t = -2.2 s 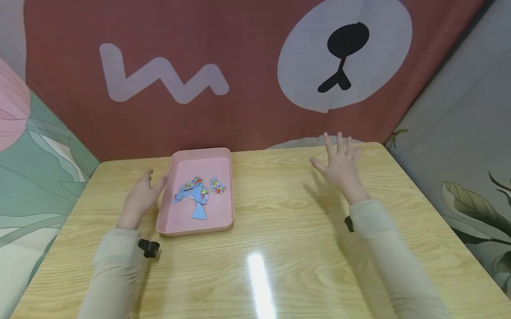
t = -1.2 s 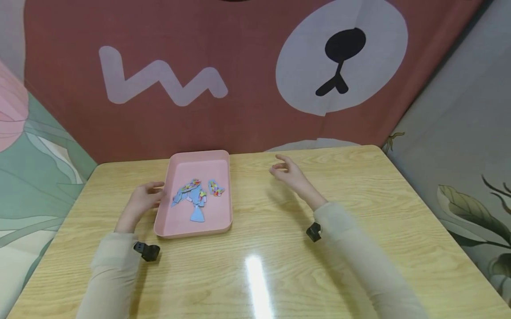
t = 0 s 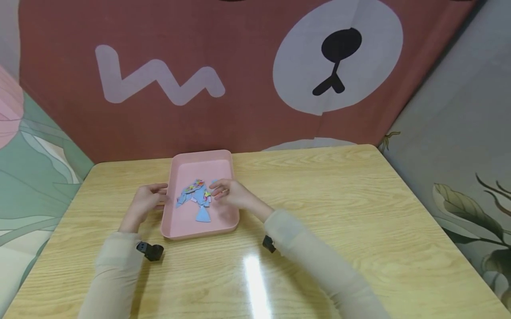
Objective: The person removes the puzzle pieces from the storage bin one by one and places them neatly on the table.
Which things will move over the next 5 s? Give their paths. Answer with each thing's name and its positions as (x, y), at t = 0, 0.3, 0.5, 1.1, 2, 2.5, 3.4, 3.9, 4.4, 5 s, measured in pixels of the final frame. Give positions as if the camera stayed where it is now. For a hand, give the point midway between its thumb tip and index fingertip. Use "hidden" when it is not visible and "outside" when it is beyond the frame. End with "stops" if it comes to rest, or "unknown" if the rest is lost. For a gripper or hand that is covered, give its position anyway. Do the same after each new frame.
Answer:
triangular blue puzzle piece: (203, 215) (203, 215) (203, 215) (210, 212) (206, 219) (212, 205) (261, 168) (274, 169) (272, 171) (271, 172)
right hand: (216, 195) (213, 202) (213, 206) (213, 212) (212, 222) (217, 206) (267, 170) (280, 171) stops

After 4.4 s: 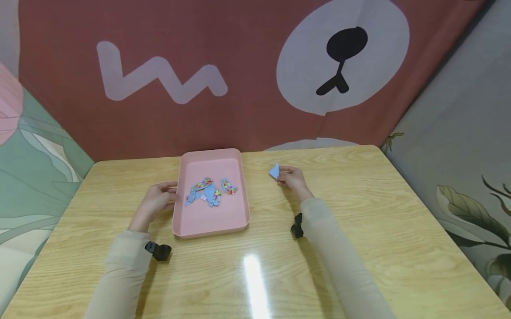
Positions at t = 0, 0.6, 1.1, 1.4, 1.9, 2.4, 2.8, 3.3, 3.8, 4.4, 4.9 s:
blue puzzle piece with yellow star: (216, 198) (216, 198) (216, 198) (216, 198) (216, 198) (216, 198) (223, 201) (221, 200) (221, 197) (235, 179) (257, 171)
right hand: (278, 172) (279, 173) (259, 168) (239, 174) (223, 185) (222, 192) (221, 196) (222, 194) (224, 189) (238, 174) (259, 167)

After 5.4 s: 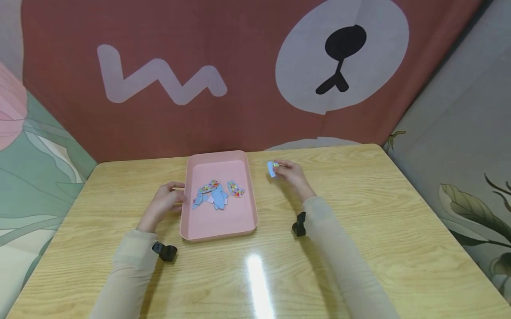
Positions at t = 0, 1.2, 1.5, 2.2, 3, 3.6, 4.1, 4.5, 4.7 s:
blue puzzle piece with yellow star: (272, 168) (288, 170) stops
right hand: (277, 164) (297, 167) (298, 168) (298, 168) (288, 163) (242, 172) (222, 186) (219, 191) (219, 193)

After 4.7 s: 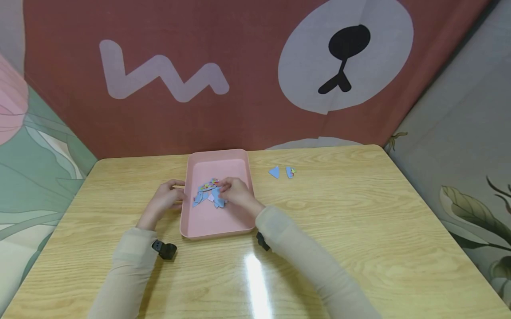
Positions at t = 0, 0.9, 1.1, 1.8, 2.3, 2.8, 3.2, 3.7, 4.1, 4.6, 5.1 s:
broad plain blue puzzle piece: (218, 198) (216, 198) (215, 201) (217, 199) (226, 183) (248, 172) (265, 167) (285, 165) (298, 166) (306, 169) (307, 170)
right hand: (220, 192) (217, 200) (218, 202) (219, 200) (230, 182) (253, 170) (271, 167) (291, 164) (304, 165) (312, 168) (312, 170)

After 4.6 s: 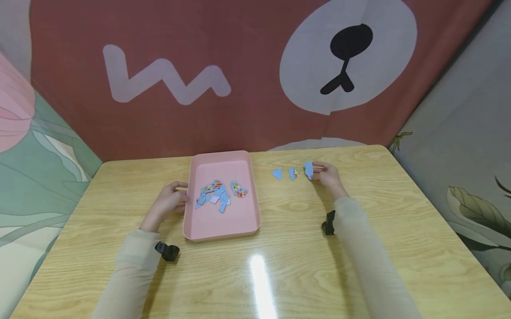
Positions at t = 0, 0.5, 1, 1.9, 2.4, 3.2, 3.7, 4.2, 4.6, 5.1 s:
right hand: (314, 169) (315, 171) (317, 172) (271, 168) (242, 177) (235, 187) (238, 189) (235, 194) stops

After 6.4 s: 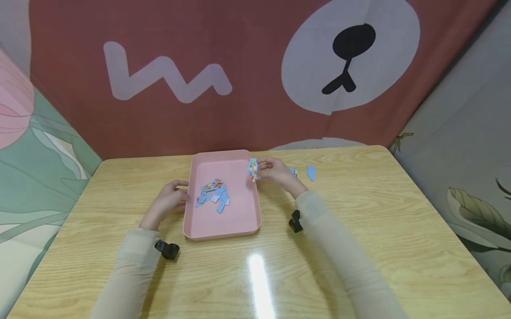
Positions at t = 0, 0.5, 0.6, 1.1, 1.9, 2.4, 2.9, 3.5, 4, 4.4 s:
multicolored floral puzzle piece: (253, 170) (280, 163) (287, 163) (310, 164) (324, 167) (329, 169) stops
right hand: (259, 168) (287, 162) (293, 161) (317, 163) (333, 167) (337, 170) (337, 170) (334, 164) (283, 161) (248, 175)

